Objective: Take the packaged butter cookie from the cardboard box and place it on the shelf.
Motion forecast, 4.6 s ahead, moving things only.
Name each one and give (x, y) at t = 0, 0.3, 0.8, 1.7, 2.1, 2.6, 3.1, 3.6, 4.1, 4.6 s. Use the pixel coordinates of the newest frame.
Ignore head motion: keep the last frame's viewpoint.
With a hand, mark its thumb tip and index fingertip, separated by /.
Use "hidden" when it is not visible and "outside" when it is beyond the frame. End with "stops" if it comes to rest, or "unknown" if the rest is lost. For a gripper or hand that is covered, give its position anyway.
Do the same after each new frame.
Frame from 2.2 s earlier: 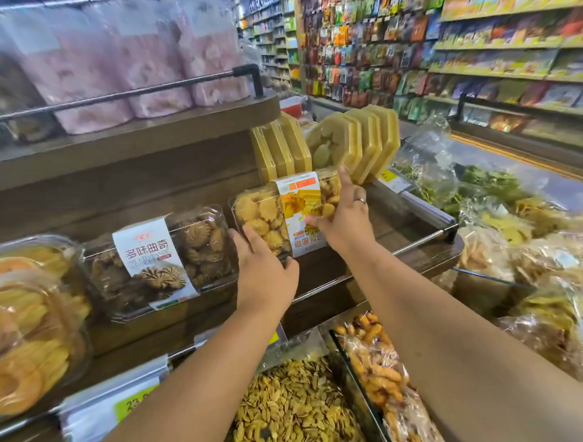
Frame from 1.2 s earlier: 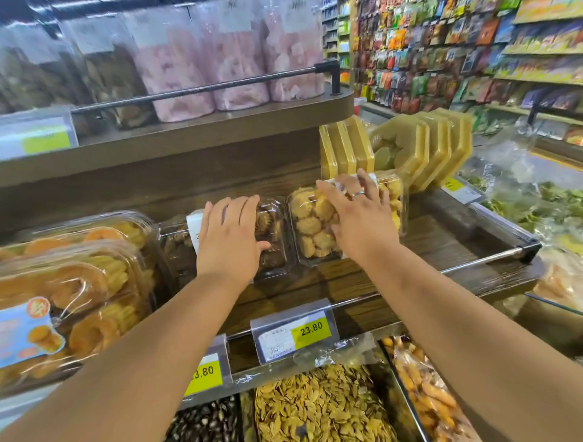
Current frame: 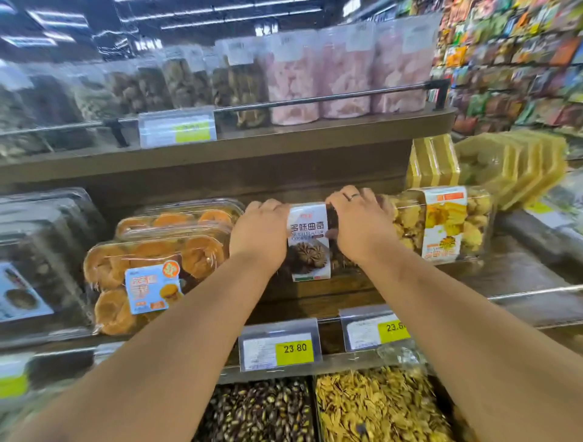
left hand: (284, 226)/(287, 198) (280, 237)/(288, 196) (135, 279)/(113, 229) (114, 307)/(89, 250) (67, 296)/(55, 243) outside outside outside outside outside
right hand: (328, 227)/(328, 196) (326, 235)/(327, 196) (193, 277)/(216, 223) (199, 285)/(213, 218) (160, 270)/(177, 209) (11, 255)/(1, 217) (31, 233)/(27, 220) (28, 259)/(11, 229) outside outside

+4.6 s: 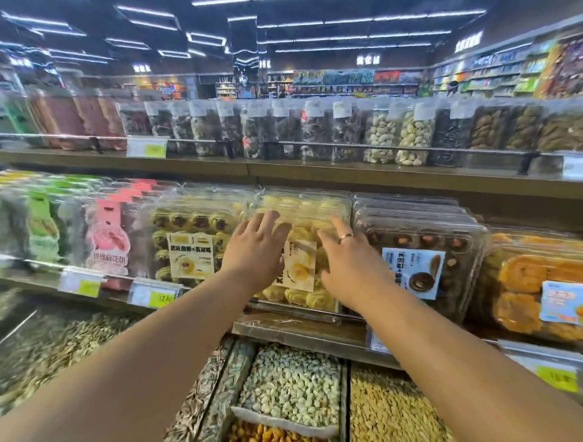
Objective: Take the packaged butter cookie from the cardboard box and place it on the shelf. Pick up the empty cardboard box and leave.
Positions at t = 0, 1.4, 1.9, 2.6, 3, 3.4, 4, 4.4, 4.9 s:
left hand: (286, 253)/(288, 219) (332, 286)/(321, 246) outside unknown
right hand: (326, 264)/(321, 226) (367, 310)/(376, 265) outside unknown

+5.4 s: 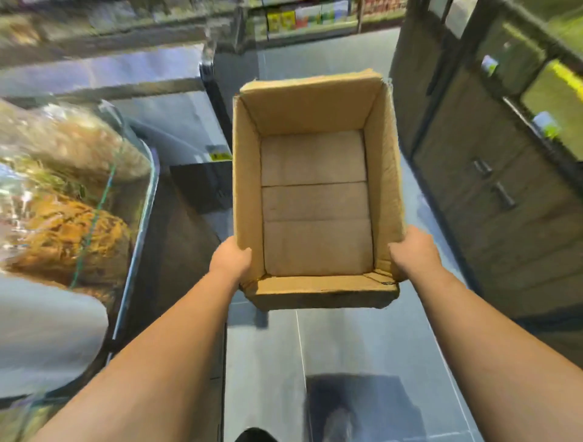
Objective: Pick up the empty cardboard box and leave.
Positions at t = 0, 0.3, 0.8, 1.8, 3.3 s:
open brown cardboard box: (315, 196) (323, 167) (315, 87) (310, 43) (304, 122)
left hand: (247, 247)/(243, 243) (249, 198)/(248, 199) (252, 97)/(254, 101) (277, 39)/(276, 45) (284, 120)/(278, 125)
right hand: (397, 246)/(394, 241) (411, 192)/(411, 190) (373, 101)/(375, 92) (344, 38)/(346, 40) (325, 119)/(331, 119)

